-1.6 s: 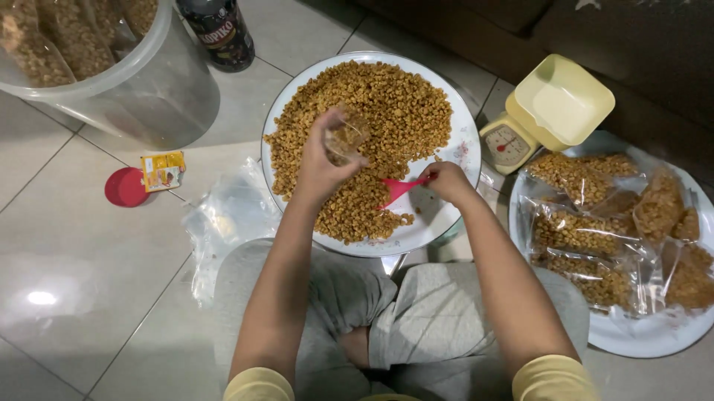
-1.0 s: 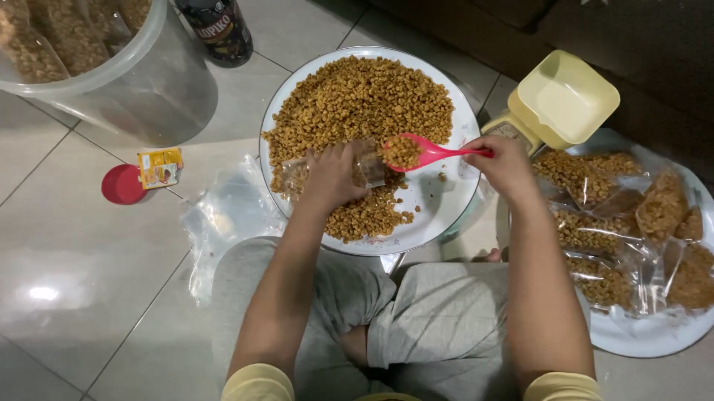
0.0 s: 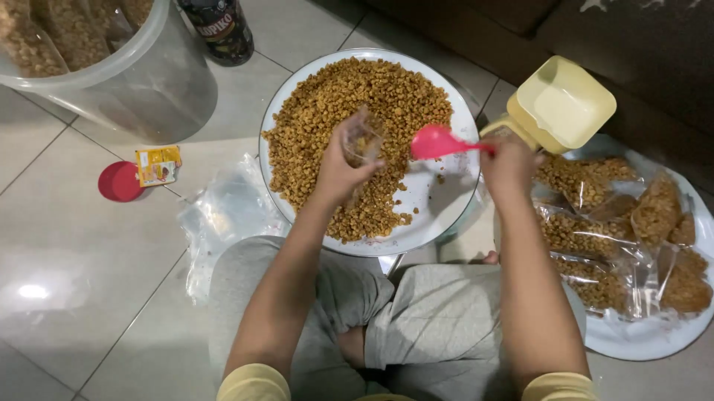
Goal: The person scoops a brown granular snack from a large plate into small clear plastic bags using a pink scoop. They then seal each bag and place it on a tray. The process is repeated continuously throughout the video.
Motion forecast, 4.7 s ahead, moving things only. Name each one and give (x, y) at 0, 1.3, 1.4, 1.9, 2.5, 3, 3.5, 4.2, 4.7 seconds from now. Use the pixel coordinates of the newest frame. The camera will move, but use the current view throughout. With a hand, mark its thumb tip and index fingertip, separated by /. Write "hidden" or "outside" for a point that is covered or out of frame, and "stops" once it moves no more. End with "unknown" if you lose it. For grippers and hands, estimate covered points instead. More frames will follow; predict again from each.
pink plastic scoop: (442, 144) (430, 189) stops
small clear plastic snack bag: (359, 156) (617, 105) (598, 110) (581, 115) (581, 115) (618, 104) (407, 168) (390, 191) (394, 193)
left hand: (388, 166)/(359, 119) (368, 145)/(380, 137) (367, 144)/(379, 138) (342, 136)/(346, 127) (316, 132)/(318, 124) (320, 132)/(327, 122) (400, 169)/(387, 124) (389, 163)/(390, 157) (390, 163)/(390, 156)
right hand: (483, 151)/(480, 146) (649, 133)/(645, 122) (615, 136)/(619, 134) (654, 136)/(622, 149) (655, 136)/(619, 152) (655, 133)/(656, 126) (438, 147)/(430, 144) (409, 160)/(408, 156) (406, 163)/(408, 156)

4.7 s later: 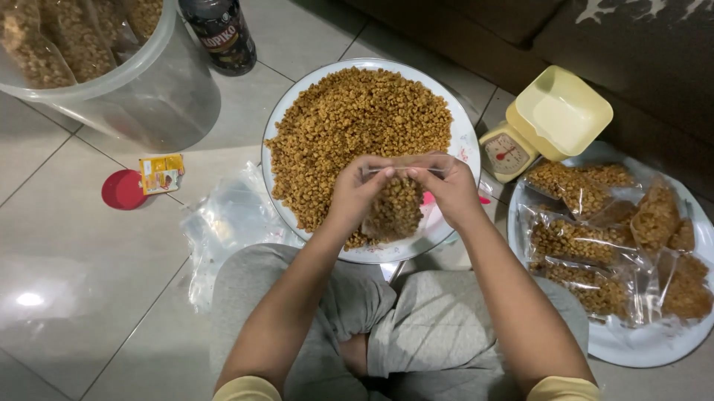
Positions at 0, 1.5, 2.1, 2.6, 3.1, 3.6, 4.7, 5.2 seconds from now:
small clear plastic snack bag: (394, 200) (392, 198) (405, 192) (670, 221) (648, 222) stops
small clear plastic snack bag: hidden hidden hidden hidden hidden hidden (406, 127) (399, 145)
left hand: (390, 170)/(389, 164) (393, 175)/(389, 170) (373, 168)/(371, 150) (347, 160)/(354, 151) (238, 185)/(234, 175) (199, 224)/(186, 218) (397, 180)/(381, 151) (387, 174)/(386, 152)
right hand: (405, 170)/(407, 163) (399, 177)/(400, 169) (431, 154)/(435, 150) (700, 213)/(695, 224) (600, 158)/(587, 158) (597, 152)/(597, 152) (402, 176)/(407, 170) (394, 179)/(394, 165)

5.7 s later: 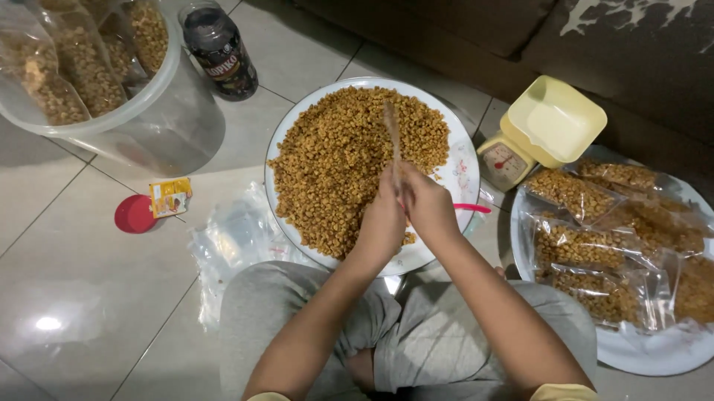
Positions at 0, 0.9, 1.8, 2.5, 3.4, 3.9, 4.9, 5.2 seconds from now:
pink plastic scoop: (466, 207) (466, 207) (424, 206) (459, 144) (406, 185) (404, 176) (402, 162) (400, 193)
small clear plastic snack bag: (394, 150) (358, 162) (294, 160) (300, 163) (306, 159) (316, 158) (391, 167) (371, 195)
left hand: (400, 204)/(394, 162) (347, 178)/(362, 155) (288, 160)/(303, 151) (296, 158)/(307, 152) (300, 156)/(318, 149) (313, 155)/(310, 155) (381, 187)/(372, 219) (403, 236)/(398, 164)
right hand: (407, 192)/(400, 165) (396, 183)/(394, 170) (461, 219)/(469, 205) (474, 170)/(476, 158) (432, 189)/(427, 187) (447, 181)/(438, 175) (438, 169)/(433, 162) (421, 201)/(413, 191)

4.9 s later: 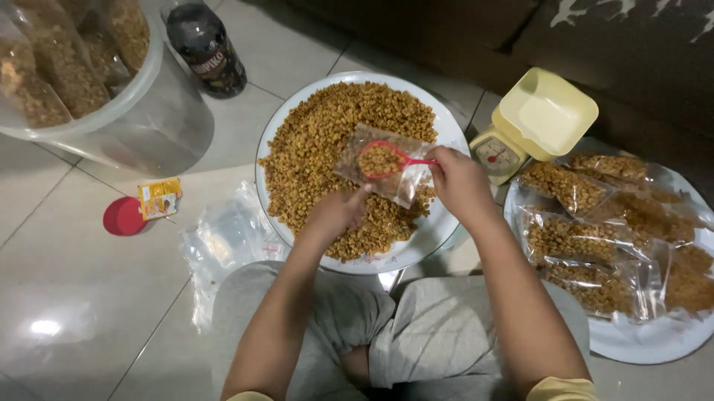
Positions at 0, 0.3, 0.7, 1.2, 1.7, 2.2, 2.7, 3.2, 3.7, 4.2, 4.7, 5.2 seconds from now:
pink plastic scoop: (393, 160) (391, 191) (381, 191) (451, 160) (413, 195) (400, 180) (392, 188) (377, 181) (435, 154) (391, 190) (403, 160) (386, 187)
small clear plastic snack bag: (383, 165) (363, 194) (357, 188) (351, 169) (320, 187) (318, 195) (329, 198) (344, 177) (335, 170) (329, 178) (323, 195) (336, 192)
left hand: (373, 185)/(365, 218) (396, 234)/(389, 162) (397, 216)/(377, 155) (365, 190)/(341, 142) (355, 206)/(341, 154) (358, 216)/(343, 167) (376, 224)/(360, 171) (389, 200)/(364, 146) (364, 188)/(330, 138) (363, 196)/(338, 142) (361, 211)/(342, 160) (379, 219)/(363, 165)
right hand: (430, 166)/(425, 159) (413, 199)/(405, 189) (400, 200)/(403, 205) (484, 160)/(490, 157) (437, 192)/(435, 186) (438, 179)/(433, 173) (420, 182)/(418, 177) (397, 188)/(395, 182) (471, 156)/(469, 154) (415, 188)/(408, 185) (452, 157)/(444, 152) (417, 177)/(409, 176)

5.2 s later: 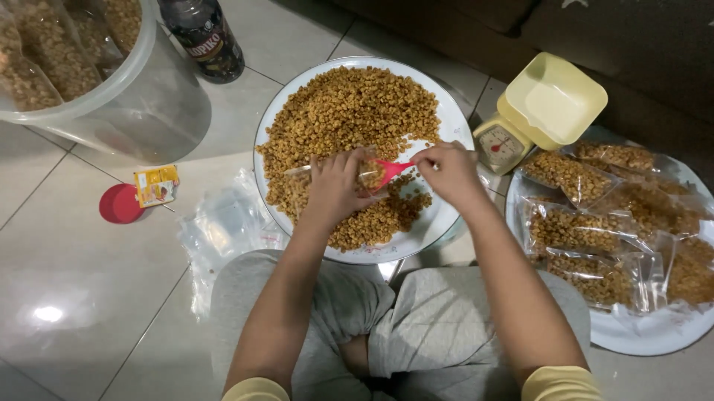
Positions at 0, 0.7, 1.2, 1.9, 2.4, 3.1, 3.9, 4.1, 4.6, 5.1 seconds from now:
pink plastic scoop: (386, 173) (422, 120) (411, 181) (405, 182) stops
small clear plastic snack bag: (335, 178) (353, 157) (337, 171) (543, 90) (571, 104) (571, 104) (588, 82) (440, 141) (379, 197) (385, 202)
left hand: (378, 205)/(363, 150) (375, 181)/(348, 125) (279, 158)/(320, 142) (354, 153)/(363, 154) (350, 153)/(356, 151) (286, 151)/(285, 138) (312, 144)/(311, 131) (355, 157)/(347, 128) (372, 162)/(375, 161) (382, 176)/(382, 166)
right hand: (418, 163)/(410, 162) (473, 135)/(470, 132) (447, 170)/(443, 172) (606, 107)/(603, 104) (649, 131)/(627, 143) (675, 135)/(661, 149) (606, 102)/(599, 109) (494, 117)/(487, 125) (399, 162)/(401, 159) (389, 173)/(391, 168)

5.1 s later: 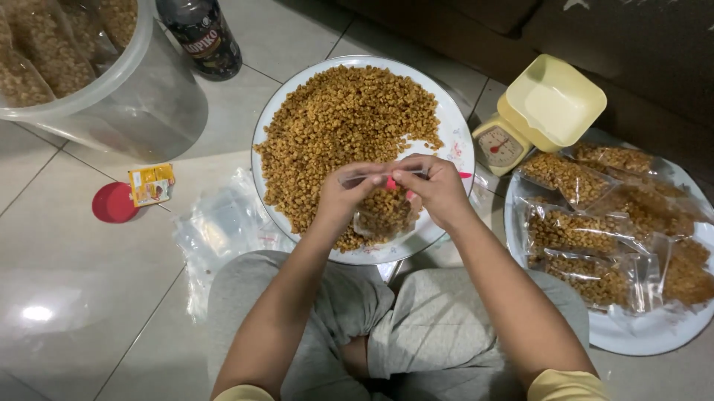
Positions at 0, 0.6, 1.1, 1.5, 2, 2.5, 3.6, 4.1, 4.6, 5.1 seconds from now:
small clear plastic snack bag: (385, 204) (382, 206) (383, 202) (452, 196) outside (692, 240) (667, 247) stops
small clear plastic snack bag: hidden hidden hidden hidden hidden hidden (345, 153) (379, 157) (398, 146) (381, 137)
left hand: (382, 177)/(382, 168) (376, 168)/(380, 164) (368, 170)/(365, 158) (366, 173)/(362, 153) (337, 163)/(336, 150) (245, 148)/(241, 135) (276, 144)/(277, 142) (318, 153)/(326, 142) (369, 166)/(358, 177) (377, 174)/(361, 180)
right hand: (389, 174)/(391, 169) (388, 170)/(394, 169) (390, 171)/(400, 175) (464, 174)/(456, 175) outside (599, 196)/(629, 186) (404, 183)/(396, 158) (422, 169)/(419, 159) (362, 191)/(371, 163) (375, 186)/(366, 167)

